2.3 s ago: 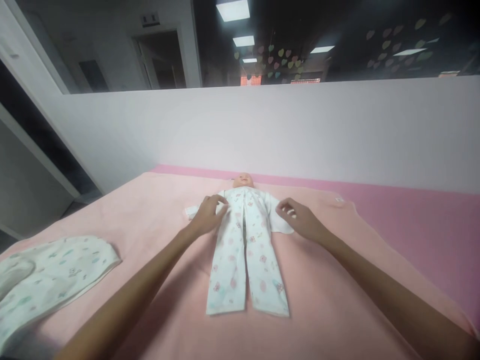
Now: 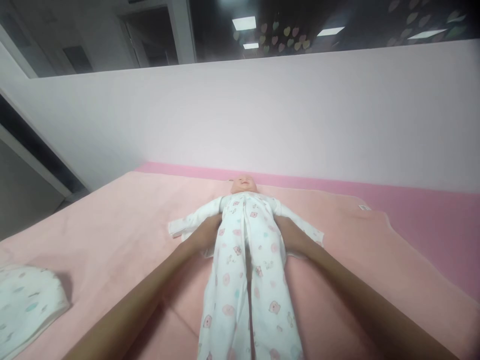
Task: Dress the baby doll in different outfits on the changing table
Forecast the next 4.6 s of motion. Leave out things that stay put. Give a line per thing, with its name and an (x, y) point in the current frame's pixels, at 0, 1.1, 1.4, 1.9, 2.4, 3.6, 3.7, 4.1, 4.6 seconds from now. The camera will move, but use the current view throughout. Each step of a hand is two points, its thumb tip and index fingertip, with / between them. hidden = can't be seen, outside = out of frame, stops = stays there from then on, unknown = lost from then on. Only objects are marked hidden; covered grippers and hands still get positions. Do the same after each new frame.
left hand: (231, 229)/(233, 228) (230, 221)/(227, 208) (229, 222)/(228, 210) (226, 216)/(226, 209) (224, 211)/(226, 209) (229, 217)/(230, 207) (228, 215)/(229, 206) (230, 218)/(228, 203) (234, 213)/(230, 202)
right hand: (271, 230)/(271, 233) (277, 217)/(270, 204) (273, 217)/(269, 206) (278, 217)/(270, 207) (272, 208)/(269, 207) (275, 218)/(269, 205) stops

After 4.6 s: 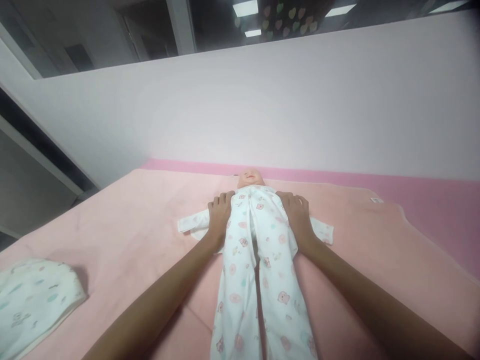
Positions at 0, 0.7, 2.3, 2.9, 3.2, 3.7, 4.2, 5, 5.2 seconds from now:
white patterned baby pants: (257, 260) (263, 258) (269, 318) (271, 332) (272, 331) (270, 309) (268, 337) outside outside
white patterned baby shirt: (254, 198) (254, 198) (254, 198) (254, 198) (254, 198) (254, 198) (254, 198) (255, 208) (255, 207)
left hand: (240, 207)/(235, 196) (238, 213)/(239, 197) (232, 265)/(240, 259) (228, 261)/(232, 264) (233, 276)/(235, 273) (238, 266)/(239, 277) (241, 288)/(252, 294) (208, 256)/(200, 268) (208, 250)/(195, 264)

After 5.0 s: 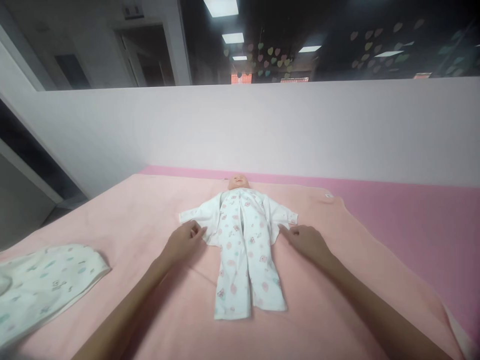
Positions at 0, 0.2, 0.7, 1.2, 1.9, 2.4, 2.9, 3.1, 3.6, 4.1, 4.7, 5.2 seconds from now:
white patterned baby pants: (246, 252) (246, 252) (246, 252) (246, 252) (246, 252) (246, 252) (246, 252) (246, 252) (245, 265) (248, 275) (246, 266) (246, 266)
left hand: (208, 231)/(201, 241) (206, 231)/(197, 241) (202, 235)/(196, 241) (206, 214)/(208, 213) (232, 242)/(234, 232) (212, 250)/(213, 249) (216, 254)/(213, 253) (219, 255)/(215, 256) (214, 316)/(218, 312) (210, 335)/(214, 338) (252, 231)/(247, 234) (263, 187)/(259, 191)
right hand: (283, 228)/(299, 243) (277, 229)/(287, 239) (298, 241)/(301, 246) (294, 222)/(302, 224) (260, 233)/(257, 213) (272, 242)/(273, 239) (276, 249)/(290, 254) (283, 255)/(295, 261) (288, 307)/(287, 314) (307, 327)/(310, 340) (295, 220)/(298, 225) (283, 214)/(283, 206)

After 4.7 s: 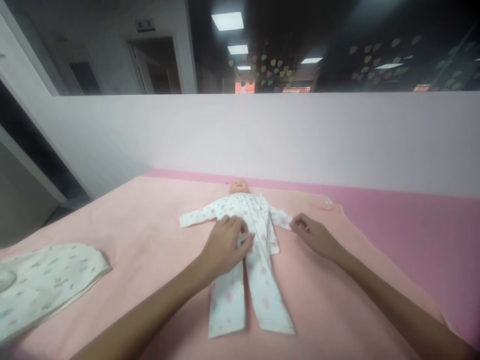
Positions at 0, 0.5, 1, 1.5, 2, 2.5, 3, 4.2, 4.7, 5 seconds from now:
left hand: (251, 234)/(245, 237) (263, 192)/(259, 196) (240, 187)/(237, 192) (238, 188)/(235, 194) (240, 189)/(236, 194) (240, 189)/(235, 195) (236, 191)/(235, 192) (240, 211)/(240, 217) stops
right hand: (293, 225)/(296, 231) (282, 219)/(283, 211) (285, 209)/(290, 218) (283, 214)/(286, 209) (278, 233)/(284, 237) (266, 231)/(259, 225) (255, 237)/(256, 241) (244, 214)/(246, 213) stops

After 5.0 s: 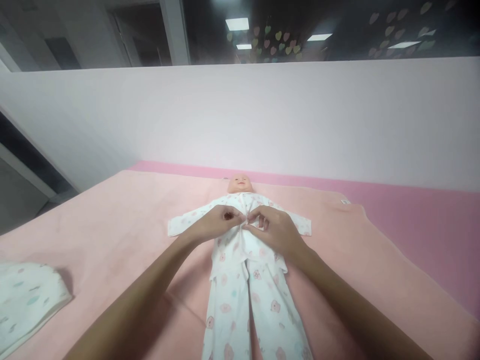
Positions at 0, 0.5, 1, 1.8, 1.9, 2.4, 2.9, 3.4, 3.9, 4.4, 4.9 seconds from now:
left hand: (246, 219)/(239, 228) (246, 220)/(242, 218) (248, 223)/(244, 217) (239, 226)/(239, 221) (239, 227)/(238, 221) (241, 225)/(236, 221) (244, 228)/(241, 223) (246, 226)/(238, 220) (243, 226)/(240, 220) stops
right hand: (248, 226)/(250, 223) (248, 227)/(251, 228) (250, 226)/(253, 230) (248, 228)/(250, 233) (247, 229)/(251, 233) (247, 230)/(250, 231) (249, 229)/(252, 233) (249, 229)/(253, 232) (247, 227)/(253, 224) (257, 258)/(247, 252) (265, 261)/(261, 267)

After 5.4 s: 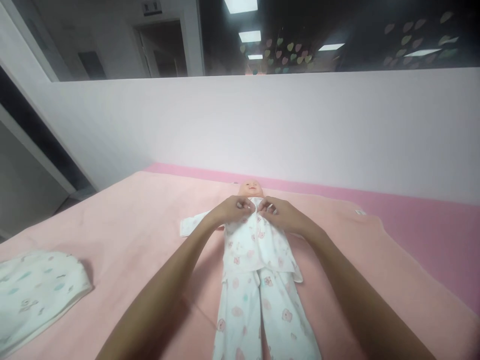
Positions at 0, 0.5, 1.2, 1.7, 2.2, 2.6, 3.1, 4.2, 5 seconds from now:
left hand: (254, 213)/(254, 213) (255, 215)/(254, 217) (257, 213)/(249, 218) (260, 212)/(250, 220) (258, 211)/(251, 215) (252, 202)/(249, 199) (251, 198)/(251, 200) stops
right hand: (264, 213)/(261, 213) (261, 215)/(261, 211) (260, 214)/(260, 213) (259, 216)/(262, 214) (259, 213)/(262, 215) (258, 199)/(254, 196) (255, 197)/(254, 197) (255, 200)/(254, 199) (253, 200)/(252, 203)

